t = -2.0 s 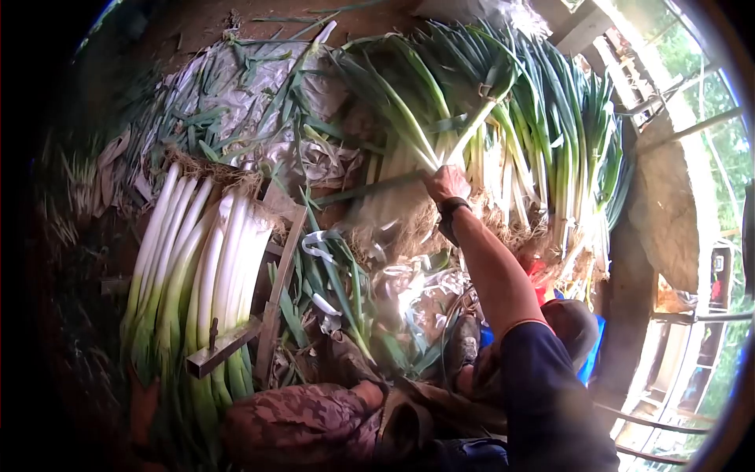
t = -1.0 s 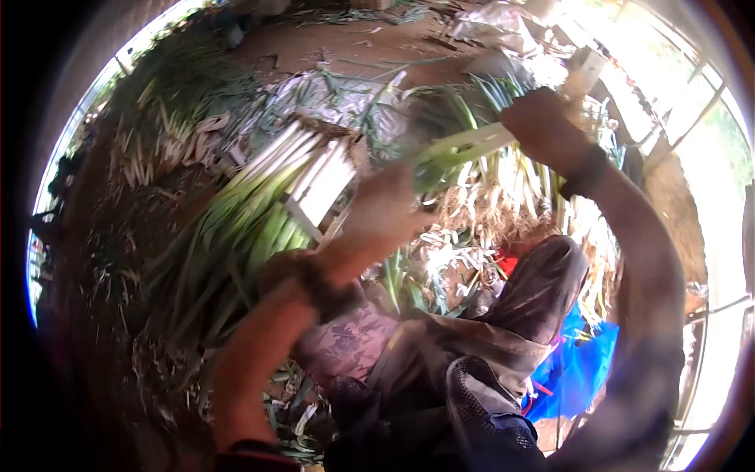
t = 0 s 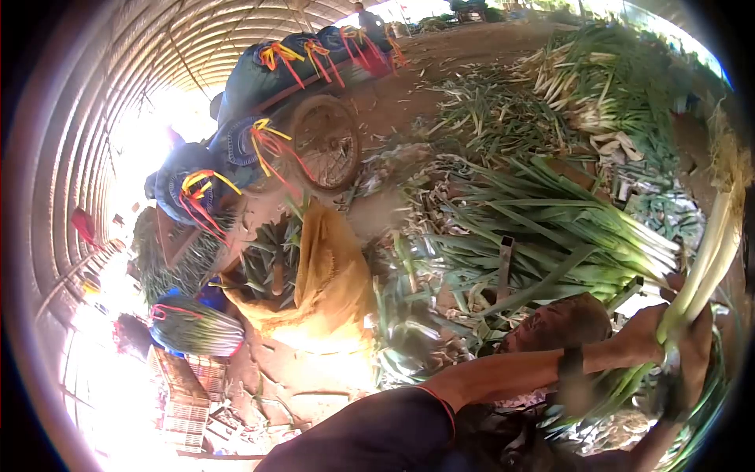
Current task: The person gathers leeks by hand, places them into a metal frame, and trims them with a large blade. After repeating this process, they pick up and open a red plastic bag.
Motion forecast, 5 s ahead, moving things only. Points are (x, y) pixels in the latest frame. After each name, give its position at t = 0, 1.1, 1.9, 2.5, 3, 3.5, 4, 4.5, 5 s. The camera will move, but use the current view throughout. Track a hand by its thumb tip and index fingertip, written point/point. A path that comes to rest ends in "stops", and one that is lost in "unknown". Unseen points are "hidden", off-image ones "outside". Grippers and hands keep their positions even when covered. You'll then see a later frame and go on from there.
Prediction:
bunch of three leeks: (696, 289) (672, 332) (685, 364) (663, 337) (660, 323) (649, 303) (636, 222) (690, 386) (689, 398)
left hand: (662, 358)/(680, 319) (662, 340)/(664, 323) (682, 358)/(685, 353) (658, 352)/(674, 334) (656, 332)/(675, 313) (662, 276)/(681, 243) (674, 160)/(668, 128) (680, 399)/(687, 389) (670, 421)/(676, 410)
right hand: (678, 315)/(692, 265) (704, 328)/(708, 310) (705, 340)/(707, 322) (671, 373)/(675, 351) (639, 380)/(642, 360) (617, 422)/(615, 421) (605, 460)/(606, 462) (714, 379)/(731, 343) (719, 378)/(715, 355)

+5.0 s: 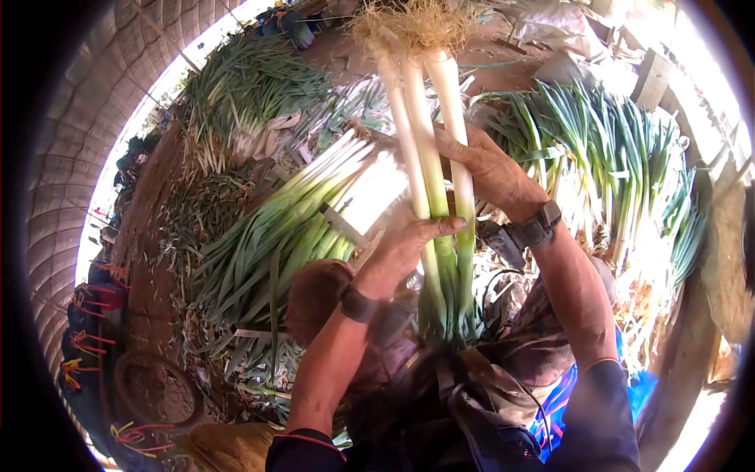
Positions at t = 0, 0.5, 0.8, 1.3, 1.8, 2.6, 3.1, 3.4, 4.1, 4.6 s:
bunch of three leeks: (438, 195) (447, 213) (465, 205) (441, 206) (144, 177) (290, 206) (317, 195) (305, 217) stops
left hand: (465, 224)/(465, 205) (453, 228)/(465, 211) (482, 238)/(469, 182) (463, 228)/(450, 193) (92, 177)/(86, 162) (272, 230)/(272, 206) (323, 222)/(315, 195) (317, 226)/(317, 191) (310, 283)/(303, 248) (224, 311)/(224, 271)
right hand: (434, 137)/(414, 136) (431, 162)/(411, 154) (442, 147)/(439, 140) (501, 119)/(443, 96) (469, 98)/(462, 94) (392, 213)/(399, 198) (365, 164)/(370, 158) (339, 181)/(347, 158) (353, 188)/(351, 169) (354, 190)/(350, 174)

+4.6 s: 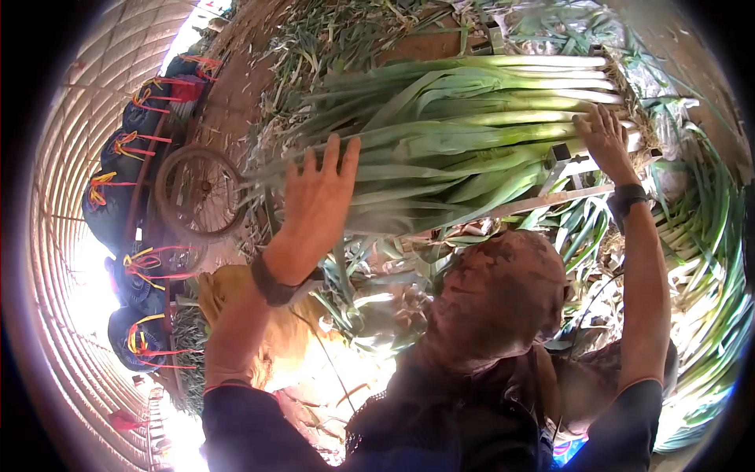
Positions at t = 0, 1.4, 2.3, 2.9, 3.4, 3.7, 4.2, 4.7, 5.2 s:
bunch of leeks with bushy roots: hidden hidden (696, 264) (698, 273) (677, 254) (682, 255) (704, 285) (627, 339) (575, 373)
left hand: (331, 191)/(359, 137) (481, 158)/(505, 124) (494, 156)/(493, 123) (488, 155)/(493, 123) (489, 155)/(497, 123) (493, 157)/(496, 124) (485, 154)/(504, 124) (541, 273)/(603, 251) (546, 394)/(547, 400)
right hand: (575, 131)/(579, 109) (673, 223)/(684, 211) (676, 271)/(678, 279) (685, 287)/(679, 286) (649, 255)/(660, 269) (659, 258)/(665, 268) (682, 337)/(693, 308) (583, 391)/(582, 393) (534, 443)/(545, 442)

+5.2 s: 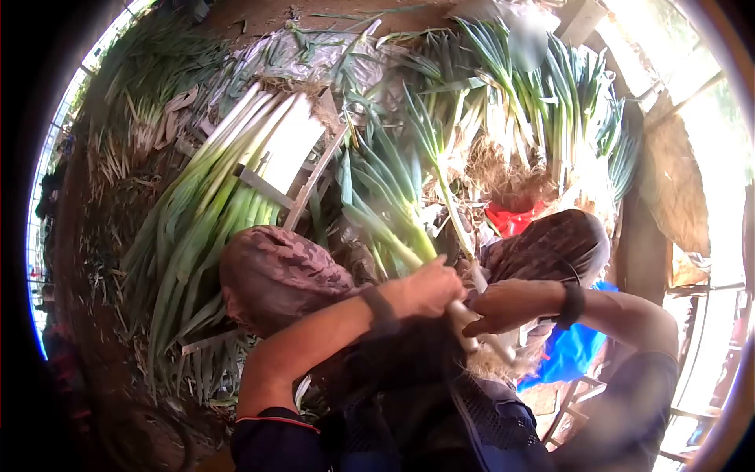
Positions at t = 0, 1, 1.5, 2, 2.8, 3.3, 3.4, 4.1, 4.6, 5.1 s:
bunch of leeks with bushy roots: (419, 257) (429, 100) (387, 116) (409, 169) (576, 123) (475, 159) (473, 174) (347, 151) (306, 126) (347, 136)
left hand: (443, 296)/(450, 297) (477, 121)/(476, 80) (429, 128)/(424, 83) (452, 157)/(450, 111) (221, 9)/(226, 12) (567, 63)/(507, 47) (568, 103)/(517, 60) (371, 103)/(371, 89) (341, 127)/(341, 107) (386, 235)/(392, 168)
right hand: (465, 326)/(483, 315) (456, 84)/(462, 7) (652, 27)/(639, 11) (388, 64)/(382, 43) unknown

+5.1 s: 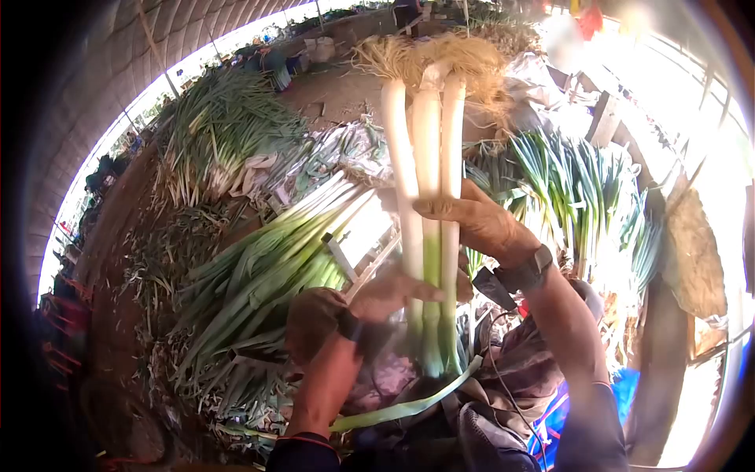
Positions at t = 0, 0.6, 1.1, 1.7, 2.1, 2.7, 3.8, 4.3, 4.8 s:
bunch of leeks with bushy roots: (431, 227) (472, 224) (512, 175) (174, 248) (277, 225) (282, 226) hidden hidden hidden
thin single leek: (468, 259) (468, 259) (468, 259) (468, 259) (468, 259) (468, 259) (466, 265) (480, 189) (479, 206)
left hand: (445, 289)/(451, 251) (480, 285)/(457, 213) (533, 168)/(526, 109) (162, 262)/(162, 223) (271, 233)/(270, 211) (284, 259)/(277, 226) (275, 258)/(277, 230) (268, 262)/(273, 231) (267, 264)/(271, 235)
right hand: (422, 201)/(409, 197) (469, 183)/(451, 163) unknown

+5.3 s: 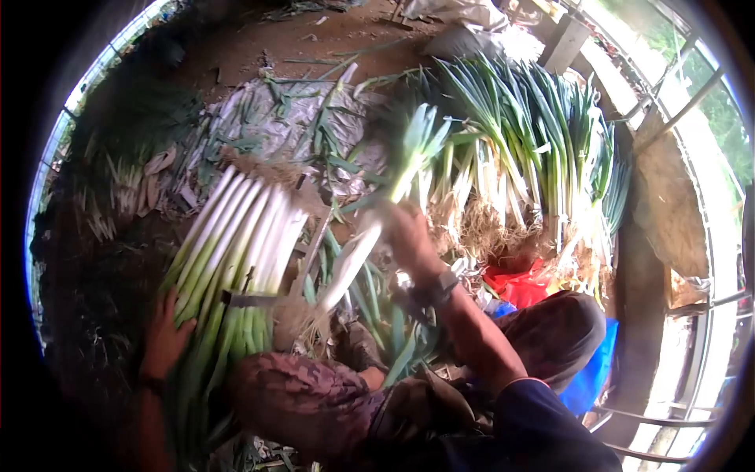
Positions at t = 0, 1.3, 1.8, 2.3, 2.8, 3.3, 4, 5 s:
thick single leek: (383, 212) (178, 383) (162, 365) (172, 277) (170, 267) hidden hidden hidden
long flat metal blade bar: hidden hidden hidden hidden hidden hidden (126, 234) (206, 302)
left hand: (188, 324)/(170, 284) (158, 417)/(155, 395) (139, 416)/(127, 390) (164, 291)/(157, 272) (167, 300)/(164, 288) (159, 247)/(163, 254) (145, 241)/(149, 243) (289, 327)/(284, 325)
right hand: (381, 199)/(377, 210) (286, 308)/(279, 302) (348, 163)/(350, 157) (280, 218)/(271, 207) (202, 234)/(194, 204) (198, 249)/(197, 223) (197, 249)/(196, 224) (229, 259)/(226, 251)

